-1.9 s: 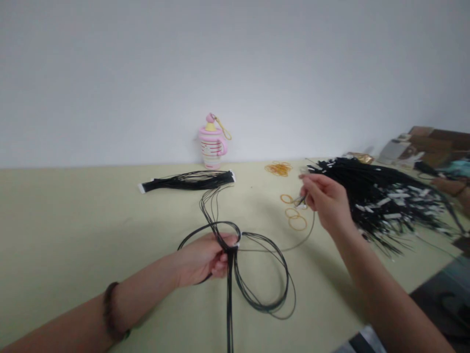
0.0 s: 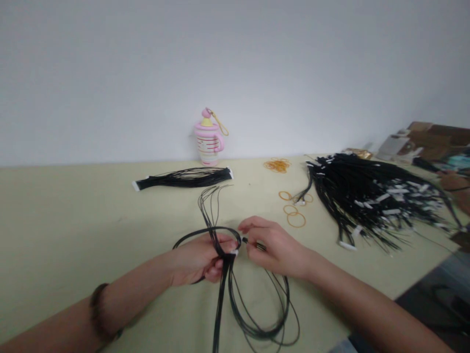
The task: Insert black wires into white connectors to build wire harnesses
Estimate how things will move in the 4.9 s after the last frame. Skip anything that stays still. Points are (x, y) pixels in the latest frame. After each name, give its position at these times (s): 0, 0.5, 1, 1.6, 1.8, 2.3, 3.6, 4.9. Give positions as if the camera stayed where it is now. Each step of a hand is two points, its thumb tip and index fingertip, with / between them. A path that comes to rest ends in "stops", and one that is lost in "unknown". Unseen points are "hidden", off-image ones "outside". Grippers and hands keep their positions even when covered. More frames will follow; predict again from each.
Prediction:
black wire harness with white connectors: (229, 258) (230, 258) (230, 259) (229, 260) (228, 255) (226, 248) stops
left hand: (242, 243)/(231, 253) (242, 244)/(231, 253) (243, 245)/(233, 255) (243, 245)/(233, 255) (240, 245)/(232, 252) (235, 238)/(231, 242) (235, 235)/(227, 244) (235, 236)/(228, 245)
right hand: (251, 249)/(255, 257) (248, 250)/(251, 258) (249, 250)/(252, 259) (246, 251)/(245, 259) (247, 249)/(250, 255) (251, 255)/(229, 252) (241, 266)/(234, 267) (258, 238)/(259, 245)

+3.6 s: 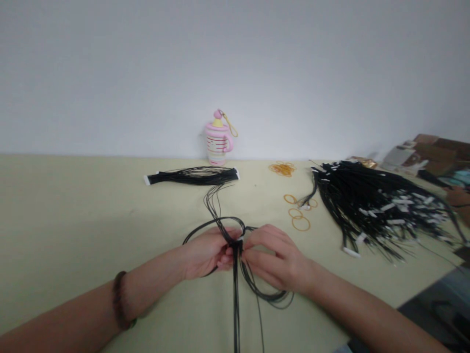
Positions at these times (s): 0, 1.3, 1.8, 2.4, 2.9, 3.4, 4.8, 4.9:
black wire harness with white connectors: (236, 245) (235, 243) (235, 245) (236, 246) (236, 246) (237, 249) (234, 238) (231, 232)
left hand: (243, 234)/(236, 242) (243, 235)/(236, 242) (245, 235)/(238, 242) (245, 235)/(238, 242) (246, 235)/(238, 243) (247, 239)/(239, 247) (240, 228)/(234, 238) (236, 224)/(233, 233)
right hand: (250, 263)/(244, 264) (266, 238)/(266, 245) (265, 241)/(264, 247) (263, 239)/(269, 250) (260, 242)/(267, 252) (263, 242)/(272, 255) (260, 250)/(267, 249) (265, 251)/(270, 242)

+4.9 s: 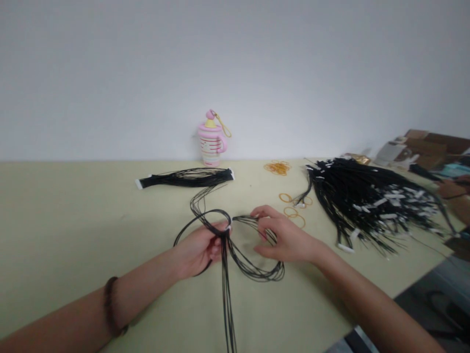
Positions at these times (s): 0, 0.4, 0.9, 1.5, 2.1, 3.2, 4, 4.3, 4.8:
black wire harness with white connectors: (225, 233) (216, 222) (231, 267) (234, 255) (234, 251) (234, 250) (233, 248) stops
left hand: (230, 225)/(227, 234) (220, 214)/(220, 219) (239, 255)/(240, 257) (245, 242)/(236, 252) (243, 236)/(235, 247) (241, 237)/(233, 247) (240, 234)/(235, 244) stops
right hand: (260, 251)/(264, 241) (261, 247)/(251, 218) (253, 232)/(252, 229) (260, 216)/(251, 213) (260, 212)/(255, 213) (298, 196)/(295, 197) (260, 222)/(250, 215) (259, 226)/(252, 226) (257, 232)/(256, 237)

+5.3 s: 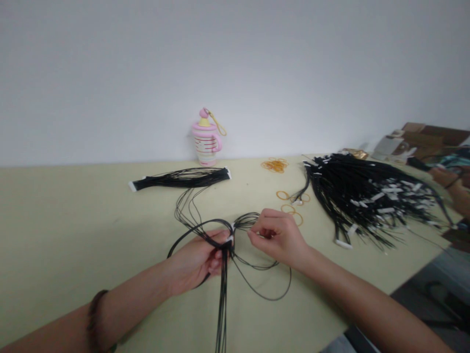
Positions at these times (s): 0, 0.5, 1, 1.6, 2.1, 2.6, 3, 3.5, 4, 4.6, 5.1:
black wire harness with white connectors: (227, 245) (229, 250) (230, 252) (231, 257) (232, 258) (232, 260) (226, 250) (227, 281) (227, 247) (224, 243) (223, 242)
left hand: (232, 234)/(228, 244) (235, 235)/(227, 247) (236, 238)/(229, 249) (238, 242)/(233, 253) (239, 242)/(233, 253) (239, 243)/(232, 255) (233, 232)/(229, 239) (242, 273)/(227, 287) (233, 233)/(225, 240) (228, 229)/(224, 239) (227, 229)/(223, 238)
right hand: (254, 233)/(253, 239) (254, 234)/(255, 240) (251, 240)/(252, 247) (243, 247)/(248, 254) (247, 247)/(250, 254) (246, 251)/(240, 250) (248, 248)/(245, 250) (248, 231)/(241, 228) (245, 239)/(242, 237) (234, 257)/(229, 257) (231, 261)/(228, 254)

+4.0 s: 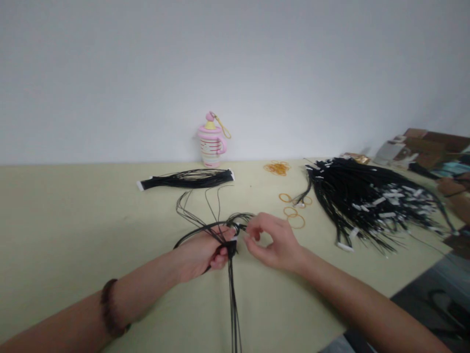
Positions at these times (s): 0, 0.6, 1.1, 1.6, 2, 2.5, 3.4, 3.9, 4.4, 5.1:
black wire harness with white connectors: (231, 246) (229, 242) (228, 241) (228, 239) stops
left hand: (237, 232)/(230, 239) (233, 229)/(229, 238) (232, 228)/(228, 237) (232, 227)/(226, 236) (232, 225)/(227, 237) (231, 224)/(225, 235) (227, 224)/(222, 235) (228, 225)/(224, 233) (228, 226)/(225, 233) (230, 226)/(227, 235)
right hand: (250, 238)/(247, 236) (240, 256)/(234, 255) (236, 259)/(234, 252) (235, 256)/(232, 253) (240, 255)/(236, 252) (242, 255)/(235, 250) (303, 179)/(302, 177) (266, 216)/(264, 221) (255, 230)/(253, 237) (257, 230)/(255, 237)

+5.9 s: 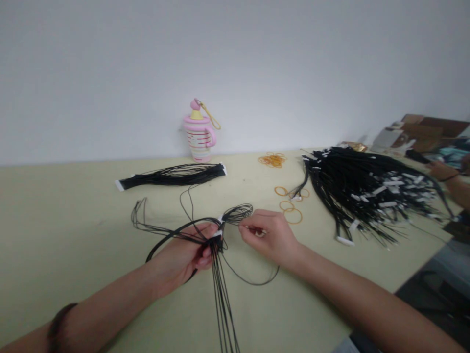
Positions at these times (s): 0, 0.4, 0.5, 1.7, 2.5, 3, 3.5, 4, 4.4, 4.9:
black wire harness with white connectors: (215, 241) (216, 241) (216, 241) (217, 244) (217, 244) (215, 242) (205, 253) (224, 258) (220, 255) (218, 251)
left hand: (219, 228)/(215, 240) (220, 229)/(215, 241) (219, 230)/(215, 241) (221, 231)/(218, 242) (221, 231)/(218, 241) (221, 226)/(216, 238) (213, 241)/(212, 246) (231, 242)/(226, 253) (227, 244)/(226, 248) (225, 234)/(222, 242)
right hand: (245, 229)/(241, 234) (240, 229)/(237, 234) (240, 229)/(239, 236) (240, 230)/(239, 236) (236, 233)/(235, 238) (244, 230)/(245, 237) (250, 244)/(246, 246) (248, 222)/(244, 219) (226, 260)/(221, 261) (239, 266)/(241, 268)

